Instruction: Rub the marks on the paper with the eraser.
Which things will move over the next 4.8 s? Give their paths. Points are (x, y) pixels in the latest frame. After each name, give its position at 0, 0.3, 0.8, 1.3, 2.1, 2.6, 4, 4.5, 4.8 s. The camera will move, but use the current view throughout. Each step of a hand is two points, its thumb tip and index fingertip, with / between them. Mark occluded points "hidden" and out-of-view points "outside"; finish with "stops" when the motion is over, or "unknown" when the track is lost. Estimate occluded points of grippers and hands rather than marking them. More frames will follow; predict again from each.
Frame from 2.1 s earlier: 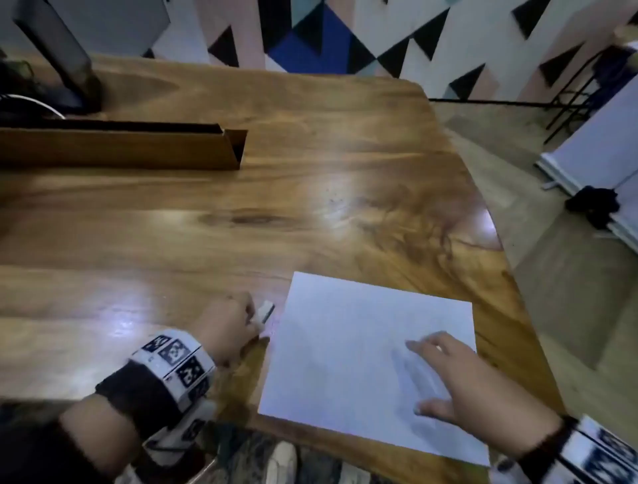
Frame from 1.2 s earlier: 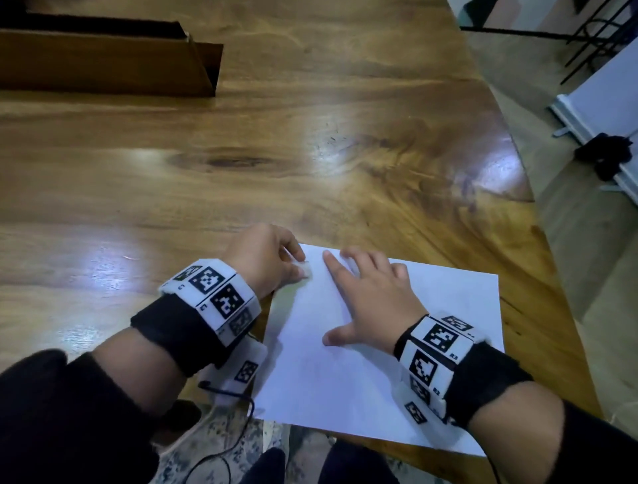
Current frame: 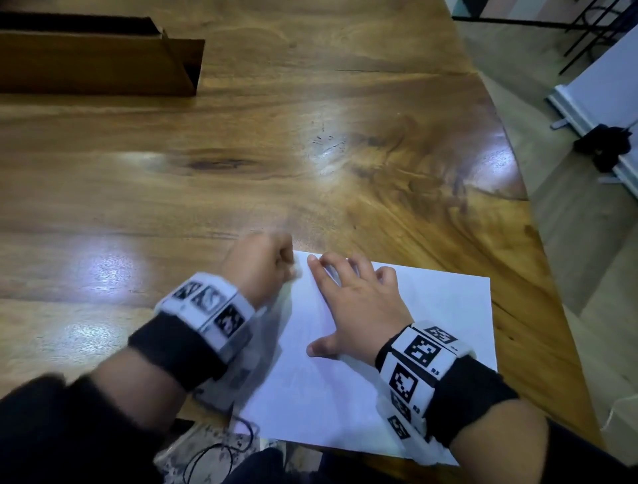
small white eraser: (296, 270) (285, 310) (282, 273) (285, 339) (290, 337) (301, 292) (309, 299) (301, 321) (293, 333)
left hand: (301, 270)/(293, 267) (292, 309)/(284, 305) (289, 275)/(281, 272) (290, 344)/(280, 342) (286, 334)/(282, 338) (309, 289)/(301, 283) (318, 299)/(310, 298) (306, 320)/(299, 312) (302, 333)/(292, 328)
right hand: (303, 345)/(311, 249) (301, 347)/(309, 250) (302, 349)/(308, 252) (301, 347)/(304, 252) (300, 346)/(308, 247) (313, 347)/(318, 252) (312, 346)/(319, 253) (313, 346)/(320, 252) (310, 369)/(322, 254)

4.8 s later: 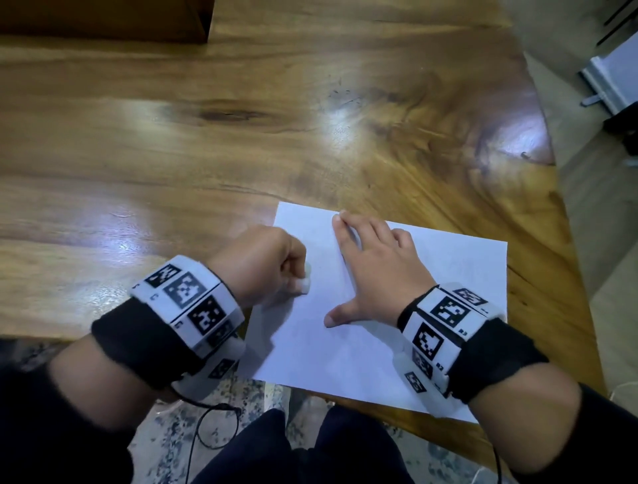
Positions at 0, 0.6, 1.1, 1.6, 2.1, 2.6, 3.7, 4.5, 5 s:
small white eraser: (302, 284) (310, 233) (297, 250) (286, 295) (318, 233) (312, 285) (310, 314) (300, 297) (288, 303)
white sheet of paper: (383, 306) (382, 285) stops
left hand: (312, 286)/(301, 280) (314, 233)/(309, 226) (302, 252)/(294, 251) (291, 294)/(286, 287) (325, 233)/(317, 230) (320, 285)/(311, 283) (312, 318)/(308, 311) (298, 292)/(301, 287) (295, 305)/(289, 299)
right hand: (318, 321)/(334, 209) (322, 311)/(336, 201) (321, 310)/(336, 201) (321, 310)/(336, 201) (321, 308)/(336, 201) (321, 307)/(336, 199) (321, 309)/(338, 201) (320, 309)/(337, 201) (320, 311)/(319, 218)

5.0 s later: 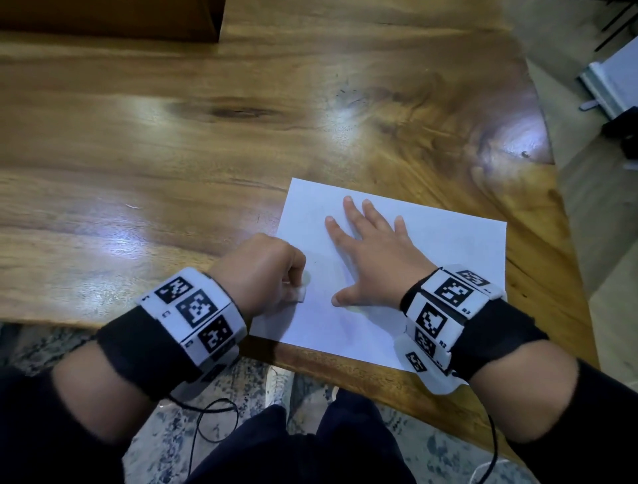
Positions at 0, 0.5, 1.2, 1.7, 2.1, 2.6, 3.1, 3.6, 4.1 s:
small white eraser: (298, 292) (289, 306) (285, 308) (310, 266) (311, 279) (314, 323) (335, 269) (324, 310) (321, 328)
left hand: (304, 295)/(299, 289) (291, 303)/(289, 296) (282, 294)/(288, 296) (316, 265)/(311, 262) (314, 276)/(307, 276) (317, 317)/(317, 315) (337, 263)/(338, 263) (328, 308)/(326, 305) (320, 323)/(320, 325)
right hand: (328, 302)/(327, 212) (327, 318)/(329, 215) (327, 318)/(328, 214) (328, 318)/(328, 214) (327, 317)/(328, 214) (326, 318)/(329, 214) (328, 324)/(345, 209) stops

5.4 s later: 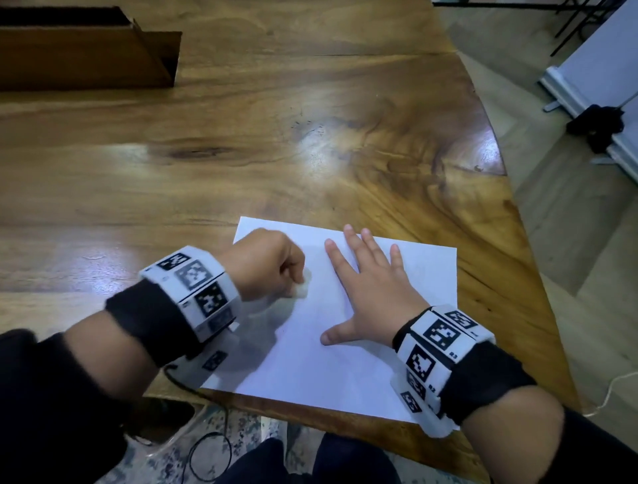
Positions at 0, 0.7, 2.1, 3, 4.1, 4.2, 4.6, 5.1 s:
small white eraser: (299, 289) (305, 293) (301, 278) (298, 307) (288, 349) (282, 366) (281, 358) (285, 318)
left hand: (296, 287)/(300, 283) (307, 291)/(303, 287) (296, 278)/(300, 271) (303, 308)/(296, 304) (287, 347)/(279, 350) (279, 356)/(281, 356) (277, 348)/(279, 350) (282, 315)/(282, 315)
right hand: (317, 339)/(327, 236) (317, 339)/(326, 236) (318, 341)/(326, 238) (317, 343)/(326, 239) (314, 352)/(327, 240) stops

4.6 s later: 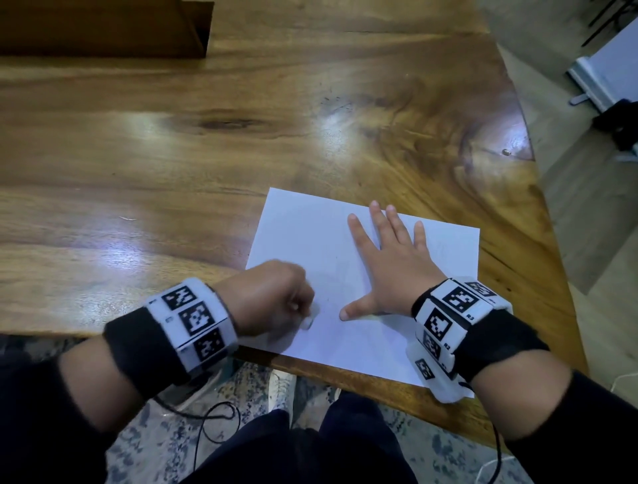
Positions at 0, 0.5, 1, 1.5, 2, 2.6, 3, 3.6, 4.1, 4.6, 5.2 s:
small white eraser: (307, 320) (312, 285) (327, 307) (348, 208) (347, 260) (345, 262) (352, 269) (359, 223) (336, 270) (340, 268) (354, 247)
left hand: (303, 311)/(305, 313) (308, 282)/(308, 282) (331, 305)/(326, 306) (349, 205)/(348, 201) (340, 255)/(345, 254) (344, 256)/(347, 254) (349, 265)/(352, 262) (358, 220)/(357, 216) (332, 268)/(332, 267) (337, 263)/(340, 264) (347, 245)/(351, 245)
right hand: (336, 319)/(354, 214) (337, 318)/(353, 213) (336, 315)/(358, 210) (352, 302)/(362, 207) (352, 300)/(363, 206) (364, 300)/(373, 205) (362, 302)/(373, 207) (360, 300)/(373, 206) (355, 305)/(373, 206) stops

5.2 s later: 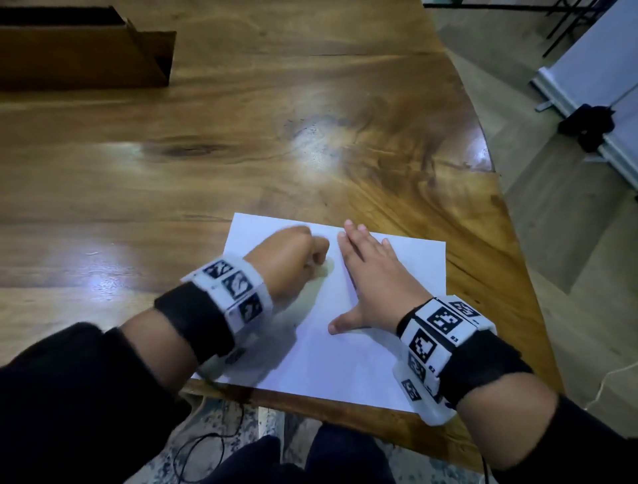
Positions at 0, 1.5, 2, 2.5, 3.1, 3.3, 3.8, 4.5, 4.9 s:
small white eraser: (321, 268) (305, 310) (323, 314) (319, 350) (304, 316) (292, 357) (317, 340) (307, 284) (289, 280)
left hand: (314, 267)/(317, 267) (305, 312)/(301, 313) (324, 310)/(320, 310) (314, 355)/(302, 358) (298, 323)/(295, 332) (284, 357)/(284, 365) (315, 328)/(318, 334) (314, 280)/(313, 271) (294, 276)/(294, 267)
right hand: (323, 329)/(339, 228) (324, 331)/(340, 228) (323, 330)/(340, 229) (324, 329)/(341, 228) (323, 328)/(340, 228) (324, 329)/(341, 228) (323, 328)/(340, 228) (337, 331)/(366, 226) (320, 336)/(341, 237)

